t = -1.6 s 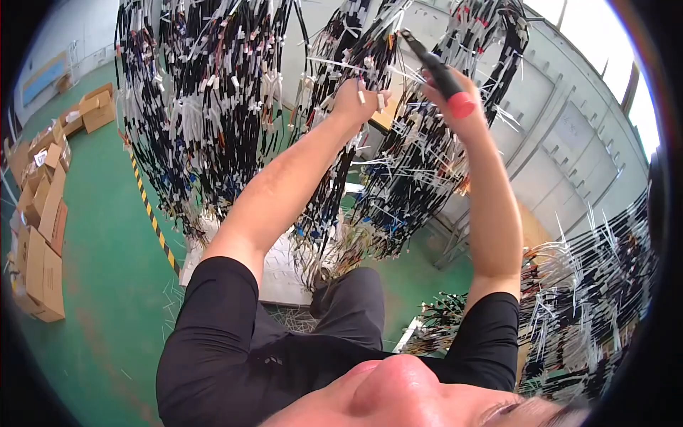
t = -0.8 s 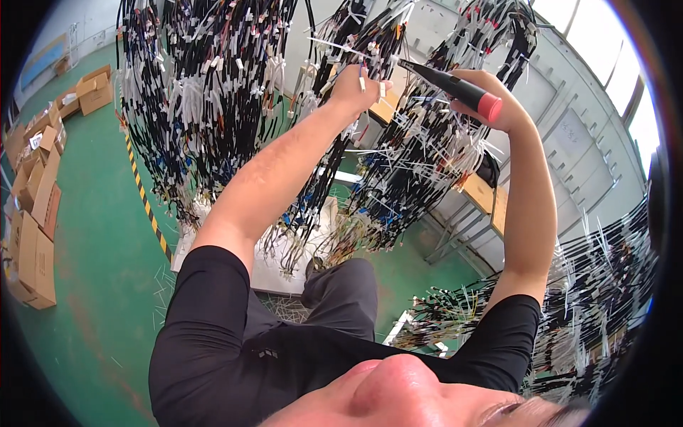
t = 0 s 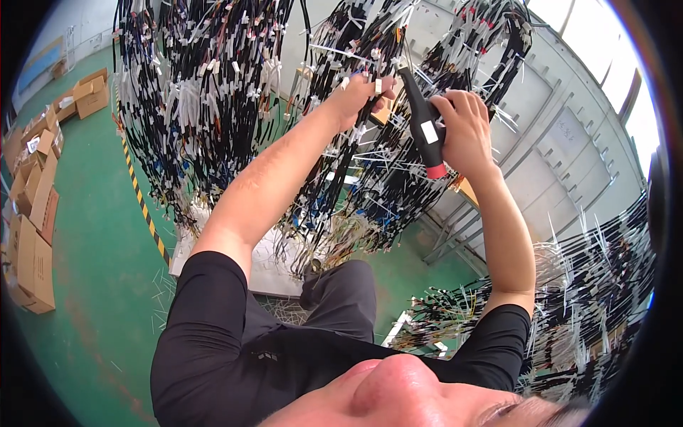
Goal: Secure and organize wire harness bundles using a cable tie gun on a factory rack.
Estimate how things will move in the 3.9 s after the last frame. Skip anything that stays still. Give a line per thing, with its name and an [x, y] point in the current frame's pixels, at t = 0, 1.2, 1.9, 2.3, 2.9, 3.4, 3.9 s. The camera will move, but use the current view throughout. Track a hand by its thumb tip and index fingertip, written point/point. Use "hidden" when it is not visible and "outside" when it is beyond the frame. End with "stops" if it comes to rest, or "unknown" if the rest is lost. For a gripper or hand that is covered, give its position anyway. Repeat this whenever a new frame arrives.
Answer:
black cable tie gun with red cap: [424, 123] [449, 103] [445, 96] [432, 121] [421, 160] [404, 155] [391, 166]
black wire harness bundle with white ties: [350, 105] [355, 99] [354, 101] [353, 101] [368, 133] [343, 137] [332, 134]
left hand: [388, 79]/[390, 87] [386, 85]/[382, 70] [377, 89]/[380, 66] [376, 88]/[378, 66] [371, 80]/[389, 67] [326, 80]/[337, 75] [334, 236]/[303, 183]
right hand: [443, 126]/[435, 100] [433, 120]/[441, 105] [438, 119]/[445, 108] [443, 128]/[441, 117] [389, 177]/[395, 146] [388, 185]/[385, 152] [358, 193]/[364, 149]

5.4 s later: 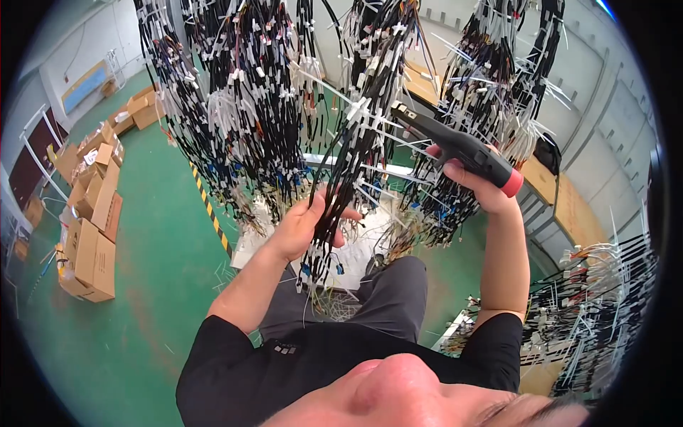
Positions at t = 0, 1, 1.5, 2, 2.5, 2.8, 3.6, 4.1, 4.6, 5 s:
black cable tie gun with red cap: [461, 148] [468, 189] [454, 196] [454, 200] [493, 156] [468, 150] [452, 174] [471, 169] [457, 149] [462, 152]
black wire harness bundle with white ties: [357, 139] [365, 146] [364, 147] [364, 147] [360, 144] [363, 144] [375, 145] [354, 142] [356, 144] [364, 142]
left hand: [318, 192]/[346, 191] [347, 188]/[353, 197] [351, 195]/[354, 195] [350, 199]/[354, 197] [355, 203]/[360, 200] [364, 203]/[363, 202] [377, 229]/[366, 176] [320, 214]/[363, 185] [315, 218]/[366, 189] [359, 228]/[354, 200]
right hand: [444, 169]/[438, 142] [455, 217]/[440, 174] [439, 223]/[427, 186] [438, 227]/[428, 186] [476, 180]/[472, 145] [456, 176]/[449, 146] [435, 184]/[446, 176] [447, 186]/[447, 160] [441, 171]/[431, 148] [445, 174]/[437, 145]

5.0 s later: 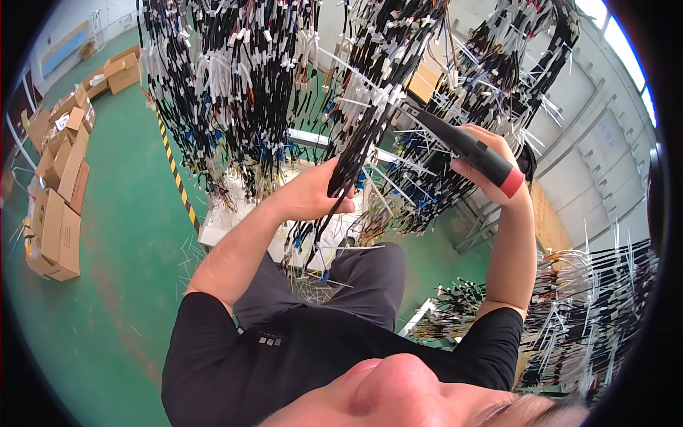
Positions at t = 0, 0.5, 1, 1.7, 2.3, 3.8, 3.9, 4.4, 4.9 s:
black cable tie gun with red cap: [470, 148] [469, 133] [457, 123] [460, 131] [451, 125] [445, 128] [441, 127] [444, 134] [445, 139]
black wire harness bundle with white ties: [369, 124] [366, 125] [362, 122] [360, 115] [362, 120] [361, 110] [361, 109] [363, 113] [364, 114]
left hand: [356, 210]/[350, 181] [349, 217]/[359, 177] [346, 229]/[349, 188] [340, 150]/[348, 154] [356, 130]/[361, 138] [358, 127]/[365, 130] [356, 125]/[363, 134] [360, 132]/[366, 146] [362, 138]/[351, 154]
right hand: [451, 166]/[446, 138] [451, 156]/[445, 134] [435, 143]/[432, 131] [437, 149]/[435, 134] [434, 146]/[428, 126] [427, 147]/[420, 120] [423, 147]/[416, 120] [421, 151]/[415, 123] [420, 155]/[415, 133]

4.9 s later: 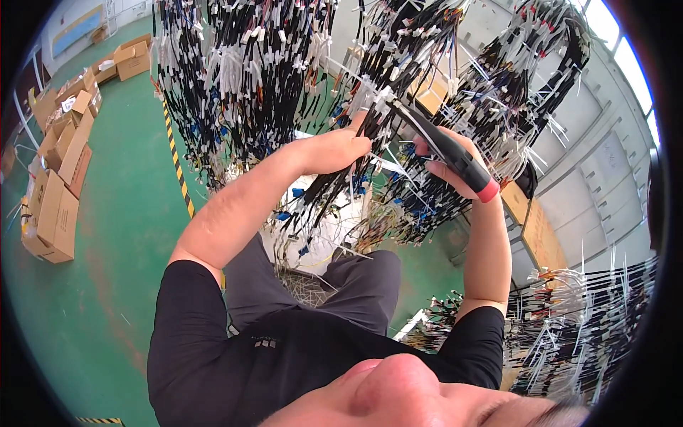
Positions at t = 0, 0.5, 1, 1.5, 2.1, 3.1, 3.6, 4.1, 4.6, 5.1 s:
black cable tie gun with red cap: [450, 153] [446, 172] [466, 157] [463, 157] [460, 158] [433, 177] [472, 180] [585, 206] [590, 201] [480, 185]
black wire harness bundle with white ties: [372, 122] [377, 121] [378, 120] [374, 117] [374, 117] [369, 117] [394, 140] [431, 157] [430, 161] [381, 140]
left hand: [368, 146]/[356, 160] [375, 136]/[388, 140] [384, 131]/[386, 144] [383, 127]/[375, 142] [379, 129]/[367, 141] [377, 132]/[360, 141] [377, 206]/[390, 169] [424, 257]/[437, 207] [422, 256]/[426, 221] [371, 188]/[368, 195]
right hand: [425, 166]/[421, 144] [431, 171]/[438, 144] [446, 174]/[443, 144] [444, 172]/[442, 146] [437, 176]/[432, 145] [431, 175]/[437, 165] [442, 164]/[465, 149] [582, 148]/[600, 156] [589, 154]/[600, 153] [460, 199]/[460, 169]

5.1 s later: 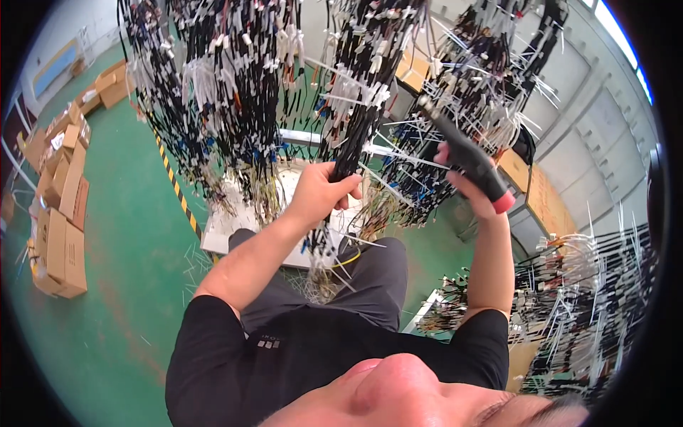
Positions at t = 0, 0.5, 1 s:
black cable tie gun with red cap: [470, 158] [434, 177] [436, 173]
left hand: [358, 177]/[356, 185] [342, 177]/[335, 183] [343, 180]/[333, 185]
right hand: [450, 175]/[447, 144] [427, 195]/[416, 169] [425, 193]/[414, 167]

